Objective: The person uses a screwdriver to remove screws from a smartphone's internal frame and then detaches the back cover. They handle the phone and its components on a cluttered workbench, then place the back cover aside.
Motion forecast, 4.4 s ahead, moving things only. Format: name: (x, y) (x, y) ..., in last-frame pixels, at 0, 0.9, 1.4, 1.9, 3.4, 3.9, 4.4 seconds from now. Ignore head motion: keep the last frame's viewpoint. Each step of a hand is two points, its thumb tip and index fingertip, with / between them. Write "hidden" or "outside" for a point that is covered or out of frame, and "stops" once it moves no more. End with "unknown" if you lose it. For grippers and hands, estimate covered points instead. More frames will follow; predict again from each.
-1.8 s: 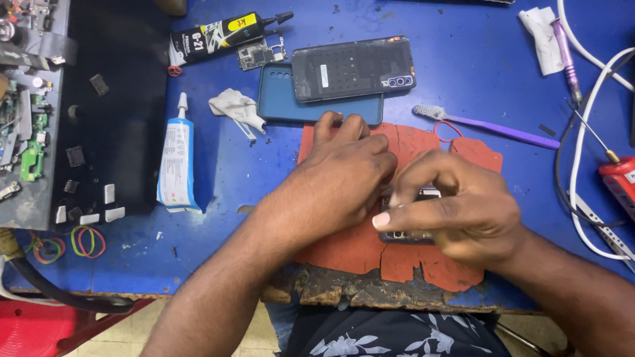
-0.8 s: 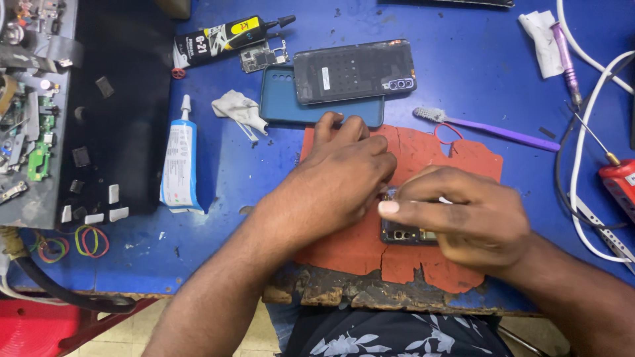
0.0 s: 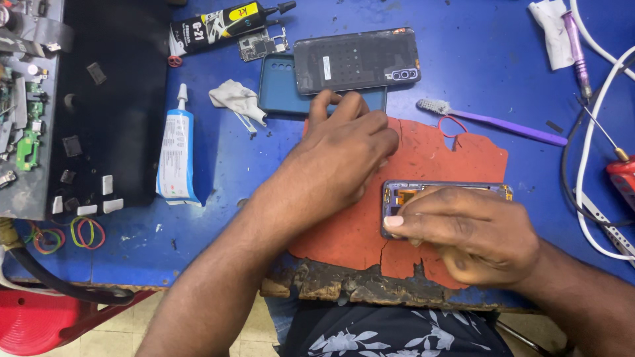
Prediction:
teal precision screwdriver: hidden (389, 226) (404, 258) hidden hidden hidden (396, 241)
left hand: (374, 161)/(385, 151) (394, 188)/(397, 185) (393, 187)/(392, 185) (394, 186)/(396, 181) (390, 187)/(390, 183) (391, 186)/(392, 182) (386, 184)/(393, 179)
right hand: (430, 226)/(399, 220) (410, 234)/(389, 228) (397, 282)/(384, 281) (395, 283)/(378, 272) (398, 277)/(379, 266) (406, 253)/(377, 262) (390, 269)/(373, 263)

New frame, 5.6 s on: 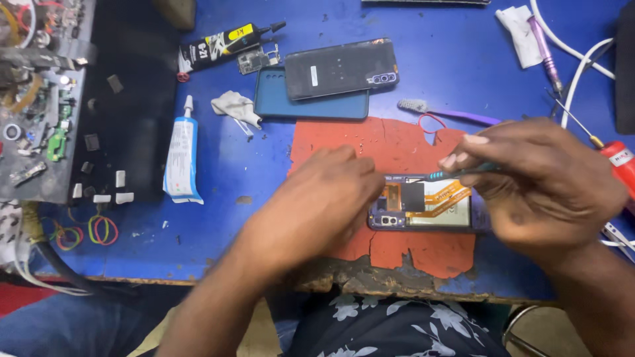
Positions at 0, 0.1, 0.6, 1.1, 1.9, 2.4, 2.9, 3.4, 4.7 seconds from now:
teal precision screwdriver: (451, 173) (447, 180) (431, 187) (431, 188) (420, 208) (414, 220) (407, 221) (400, 222) (465, 169)
left hand: (367, 203)/(365, 201) (367, 227)/(366, 219) (359, 232)/(358, 223) (326, 150)/(330, 141) (353, 186)/(364, 174) (346, 213)/(372, 200) (344, 210)/(370, 200) (347, 211)/(373, 199) (396, 230)/(391, 222)
right hand: (468, 161)/(470, 138) (469, 173)/(458, 147) (439, 184)/(426, 159) (439, 182)/(423, 159) (433, 224)/(398, 224) (411, 247)/(386, 251) (415, 245)/(388, 236) (424, 241)/(390, 243) (483, 156)/(478, 136)

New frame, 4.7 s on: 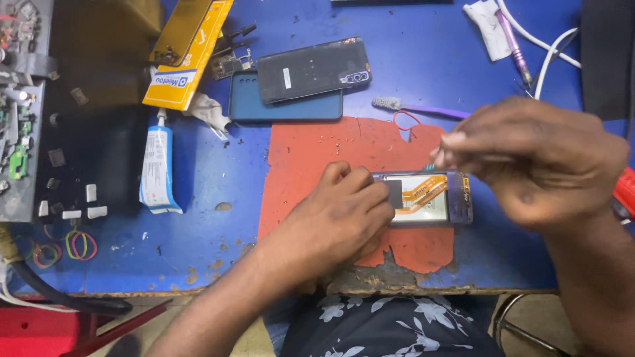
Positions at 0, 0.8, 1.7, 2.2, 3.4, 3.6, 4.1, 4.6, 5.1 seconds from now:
opened smartphone with purple frame: (415, 199) (422, 196) (419, 197) (421, 197) (399, 197) (397, 195) (478, 131) (322, 131) (165, 131)
teal precision screwdriver: (442, 165) hidden hidden (438, 133) (442, 161) stops
left hand: (381, 229)/(375, 221) (384, 228)/(380, 218) (396, 229)/(383, 222) (391, 230)/(383, 217) (278, 147)/(282, 136) (247, 193)/(245, 186) (38, 251)/(14, 247) outside outside
right hand: (459, 151)/(450, 132) (458, 138)/(437, 112) (454, 145)/(422, 126) (450, 156)/(424, 127) (418, 238)/(388, 174) (422, 223)/(398, 180) (451, 134)/(437, 86) (317, 128)/(294, 91) (154, 124)/(131, 85)

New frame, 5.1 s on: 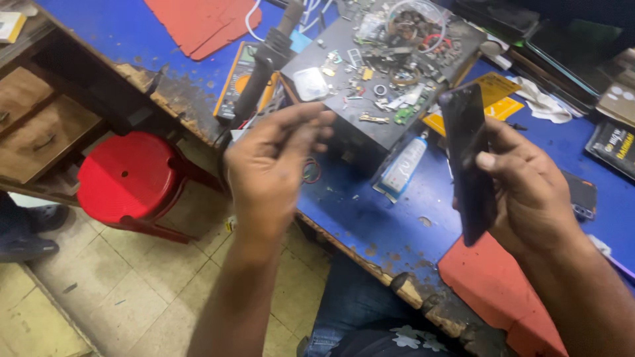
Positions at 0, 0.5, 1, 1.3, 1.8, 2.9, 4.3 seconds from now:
opened smartphone with purple frame: (469, 164) (419, 136) (415, 136) (411, 137) (409, 139) (550, 253) (593, 293)
left hand: (310, 124)/(316, 105) (365, 102)/(362, 88) (363, 99)/(352, 94) (368, 100)/(356, 90) (369, 102)/(356, 95) (514, 217)/(520, 211) (570, 246)/(561, 242)
right hand: (484, 160)/(465, 126) (430, 133)/(417, 98) (427, 135)/(416, 99) (422, 135)/(411, 99) (418, 136)/(409, 99) (547, 270)/(585, 228) (595, 302)/(608, 262)

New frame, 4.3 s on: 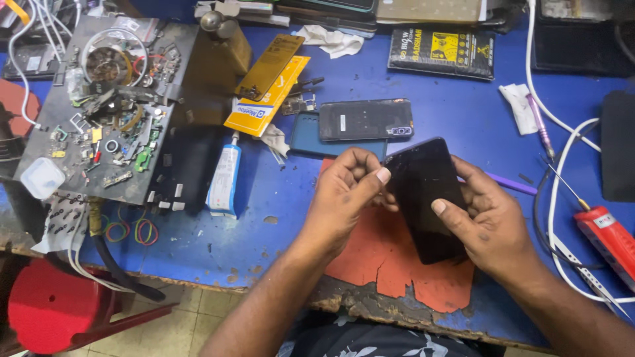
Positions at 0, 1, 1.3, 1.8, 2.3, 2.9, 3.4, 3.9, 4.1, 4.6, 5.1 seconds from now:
opened smartphone with purple frame: (429, 200) (423, 203) (422, 203) (423, 202) (423, 203) (443, 188) (438, 190) (437, 192) (444, 189) (437, 228) (427, 224)
SIM tray with red and white card: hidden hidden hidden (379, 179) (379, 179) (339, 182) (342, 196) stops
left hand: (383, 172)/(379, 170) (376, 176)/(374, 174) (378, 178)/(376, 171) (375, 178)/(380, 170) (377, 179)/(379, 169) (332, 180)/(336, 171) (340, 193)/(339, 190) (338, 194)/(336, 189) (310, 172)/(313, 165) (461, 234)/(413, 170) (436, 217)/(398, 168)
right hand: (438, 205)/(439, 157) (431, 207)/(430, 165) (430, 208)/(429, 166) (431, 206)/(430, 164) (432, 205)/(429, 165) (452, 191)/(454, 150) (448, 193)/(449, 153) (447, 195)/(449, 154) (455, 194)/(459, 150) (445, 254)/(475, 186) (475, 278)/(512, 227)

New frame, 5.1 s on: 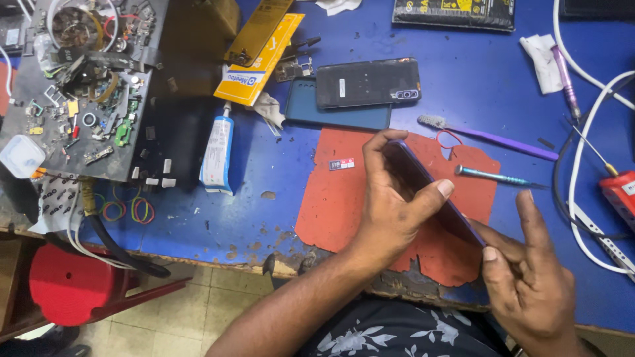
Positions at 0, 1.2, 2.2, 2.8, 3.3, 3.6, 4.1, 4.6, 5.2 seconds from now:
opened smartphone with purple frame: (435, 193) (437, 199) (448, 192) (472, 208) (471, 201) (484, 178) (417, 188) (424, 190) (427, 190)
left hand: (444, 186)/(403, 134) (464, 206)/(421, 149) (478, 229)/(445, 176) (463, 215)/(507, 183) (483, 224)/(521, 177) (457, 204)/(392, 123) (415, 179)/(382, 145) (437, 203)/(411, 161) (455, 212)/(424, 167)
right hand: (488, 249)/(532, 194) (474, 231)/(493, 189) (449, 204)/(465, 172) (514, 223)/(530, 151) (496, 202)/(516, 132) (602, 172)/outside (477, 225)/(488, 180) (452, 206)/(461, 163) (444, 194)/(466, 139)

